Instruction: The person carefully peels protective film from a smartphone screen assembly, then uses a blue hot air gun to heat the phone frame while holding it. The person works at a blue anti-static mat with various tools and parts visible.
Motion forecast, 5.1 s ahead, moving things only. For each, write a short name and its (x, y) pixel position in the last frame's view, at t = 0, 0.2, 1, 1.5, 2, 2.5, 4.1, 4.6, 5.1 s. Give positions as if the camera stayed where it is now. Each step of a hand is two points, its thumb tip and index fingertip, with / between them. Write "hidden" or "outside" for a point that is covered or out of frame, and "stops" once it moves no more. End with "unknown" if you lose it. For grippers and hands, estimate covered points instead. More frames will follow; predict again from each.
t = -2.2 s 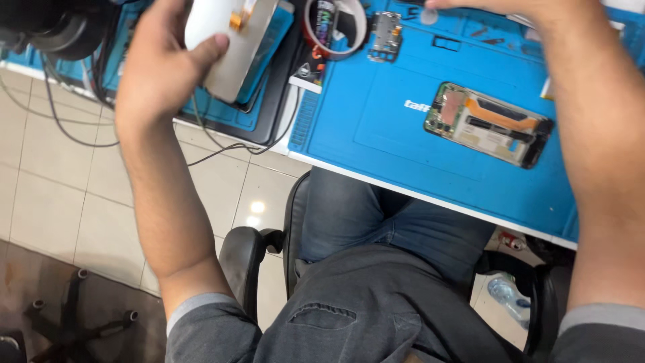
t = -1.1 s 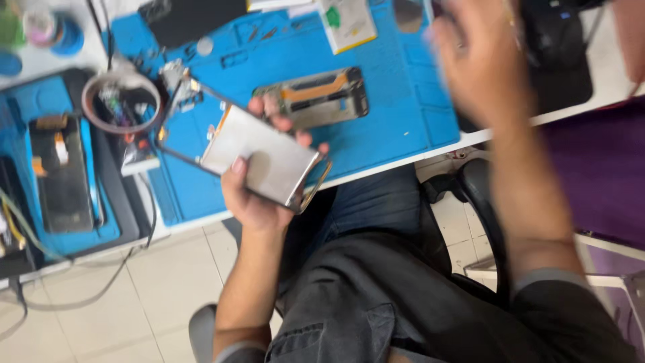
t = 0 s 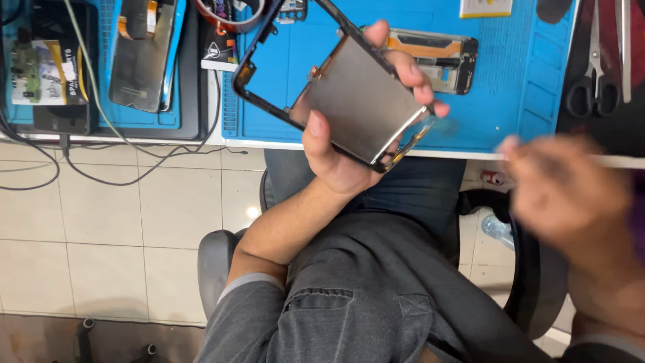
black open phone housing with metal plate: (336, 86) (331, 91) (410, 140) (411, 150) (421, 172) (408, 168) outside hidden hidden
phone chassis with circuit board and black-and-silver face: (419, 61) (419, 61) (419, 61) (419, 61) (419, 61) (419, 61) (419, 61) (419, 61) (413, 17)
blue toothbrush: (494, 149) (485, 153) (530, 103) (532, 148) (494, 99) (428, 129) (588, 34) stops
left hand: (309, 118)/(377, 33) (290, 120)/(374, 39) (371, 120)/(447, 117) (360, 109)/(450, 124) (389, 120)/(451, 117) (392, 109)/(446, 140) outside unknown
right hand: (493, 179)/(467, 159) (488, 181)/(464, 163) (570, 133)/(540, 124) (565, 158)/(558, 143) (548, 115)/(527, 102) (480, 137)/(455, 132) (605, 73)/(602, 57) (508, 24)/outside (409, 97)/(402, 35)

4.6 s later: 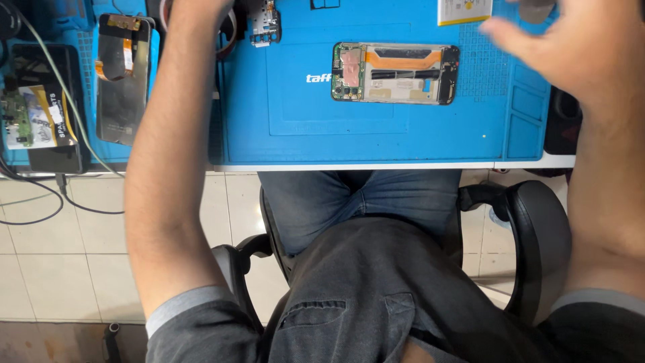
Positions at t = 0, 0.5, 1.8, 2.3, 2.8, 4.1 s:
phone chassis with circuit board and black-and-silver face: (395, 74) (384, 83) (385, 79) (376, 85) (382, 80) (387, 90)
right hand: (493, 42)/(513, 4) (396, 120)/(384, 60) (381, 98)/(371, 85) (391, 108)/(384, 81) (392, 78)/(397, 70) (408, 127)/(415, 73)

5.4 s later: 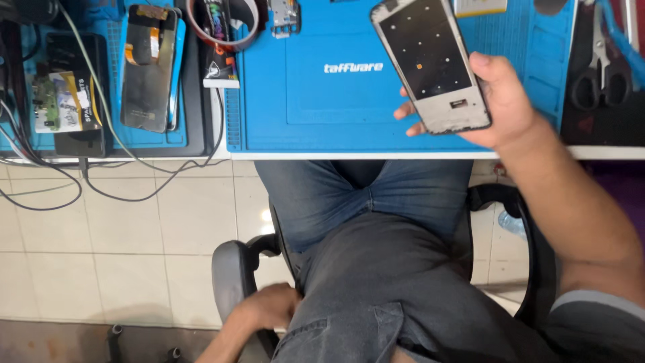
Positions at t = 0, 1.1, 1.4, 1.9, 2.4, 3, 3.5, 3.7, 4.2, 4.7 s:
phone chassis with circuit board and black-and-silver face: (430, 63) (428, 93) (409, 103) (351, 110) (399, 88) (412, 80) (356, 53) (314, 51) (374, 86) (385, 111)
blue toothbrush: (618, 38) (618, 38) (618, 38) (618, 38) (592, 34) (501, 43) (410, 144) (480, 95) (433, 186) (543, 103)
left hand: (293, 310)/(289, 305) (291, 279)/(291, 278) (296, 218)/(303, 178) (295, 85)/(375, 54) (346, 48)/(421, 47) (371, 37)/(441, 45) (305, 24)/(374, 8) (262, 26)/outside (329, 40)/(403, 51) (346, 68)/(415, 66)
right hand: (476, 53)/(410, 53) (481, 101)/(409, 98) (457, 105)/(378, 111) (453, 113)/(429, 111) (598, 73)/(592, 56) (497, 123)/(488, 113) (461, 142)/(433, 131) (496, 118)/(477, 108) (483, 154)/(469, 144) (539, 105)/(540, 98)

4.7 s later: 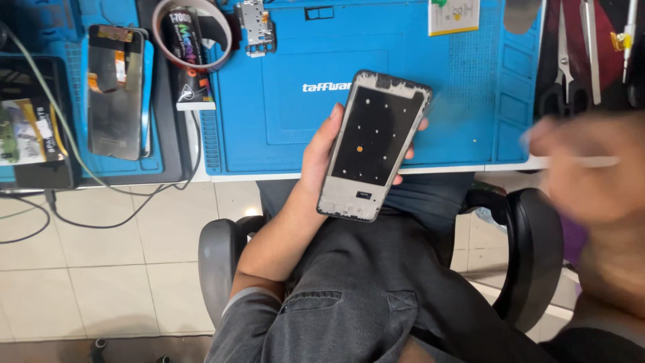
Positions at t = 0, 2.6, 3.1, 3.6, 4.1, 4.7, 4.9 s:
phone chassis with circuit board and black-and-silver face: (374, 146) (318, 193) (373, 173) (329, 167) (306, 168) (320, 178) (329, 187)
blue toothbrush: (524, 139) hidden (594, 19) stops
blue electric tool with thin metal rod: hidden (299, 3) (469, 169) (439, 202) (447, 215) stops
left hand: (334, 105)/(402, 102) (263, 164)/(315, 131) (364, 154)/(390, 120) (384, 182)/(349, 118) (369, 177)/(329, 119) (389, 172)/(340, 131) (394, 176)/(343, 140)
right hand: (520, 141)/(521, 135) outside (440, 153)/(422, 103) (437, 202)/(417, 161) (457, 203)/(412, 203) (458, 196)/(410, 199) (458, 196)/(410, 198)

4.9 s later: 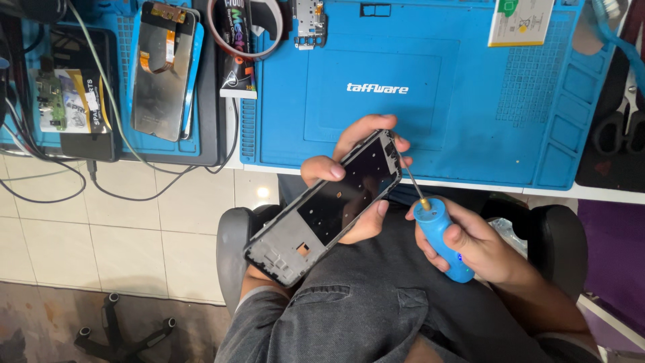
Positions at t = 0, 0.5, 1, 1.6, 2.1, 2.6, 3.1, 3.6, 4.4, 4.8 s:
phone chassis with circuit board and black-and-silver face: (324, 208) (330, 222) (326, 216) (318, 208) (325, 210) (308, 189) (308, 123) (297, 114) (302, 111) (318, 112)
blue electric tool with thin metal rod: (441, 236) (440, 239) (440, 241) (436, 239) (434, 234) (456, 234) (469, 232) (461, 240) stops
left hand: (392, 201)/(342, 167) (398, 204)/(350, 181) (395, 208)/(343, 178) (388, 203)/(337, 168) (395, 204)/(344, 170) (365, 208)/(347, 148) (300, 156)/(376, 128) (251, 150)/(363, 106) (274, 158)/(367, 104) (286, 158)/(379, 107)
right hand: (455, 226)/(408, 217) (453, 226)/(406, 217) (455, 231)/(407, 220) (451, 230)/(405, 220) (451, 226)/(404, 218) (465, 228)/(424, 212) (464, 232)/(438, 215) (457, 240)/(429, 220) (459, 231)/(429, 220) (462, 231)/(429, 220)

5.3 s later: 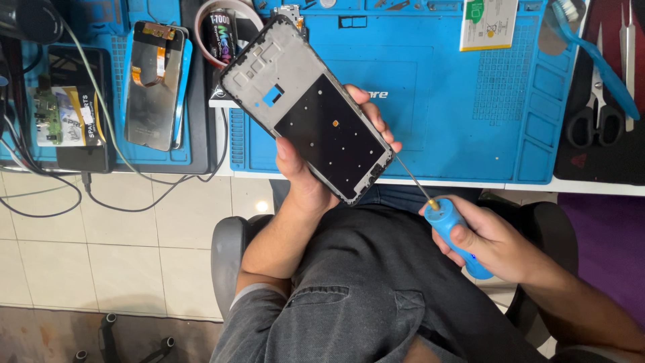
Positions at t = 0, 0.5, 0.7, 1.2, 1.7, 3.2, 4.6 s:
phone chassis with circuit board and black-and-silver face: (307, 110) (303, 104) (311, 107) (317, 109) (316, 110) (339, 125) (323, 126)
blue electric tool with thin metal rod: (455, 235) (458, 233) (457, 231) (456, 229) (457, 228) (451, 215) (450, 220)
left hand: (274, 149)/(363, 102) (275, 152)/(358, 98) (284, 150)/(368, 101) (292, 144)/(372, 104) (294, 148)/(372, 103) (327, 164)/(393, 123) (337, 164)/(371, 104)
right hand: (452, 226)/(422, 215) (454, 226)/(425, 215) (455, 223)/(425, 214) (456, 221)/(425, 212) (456, 218)/(424, 208) (456, 209)/(422, 198) (451, 219)/(422, 201)

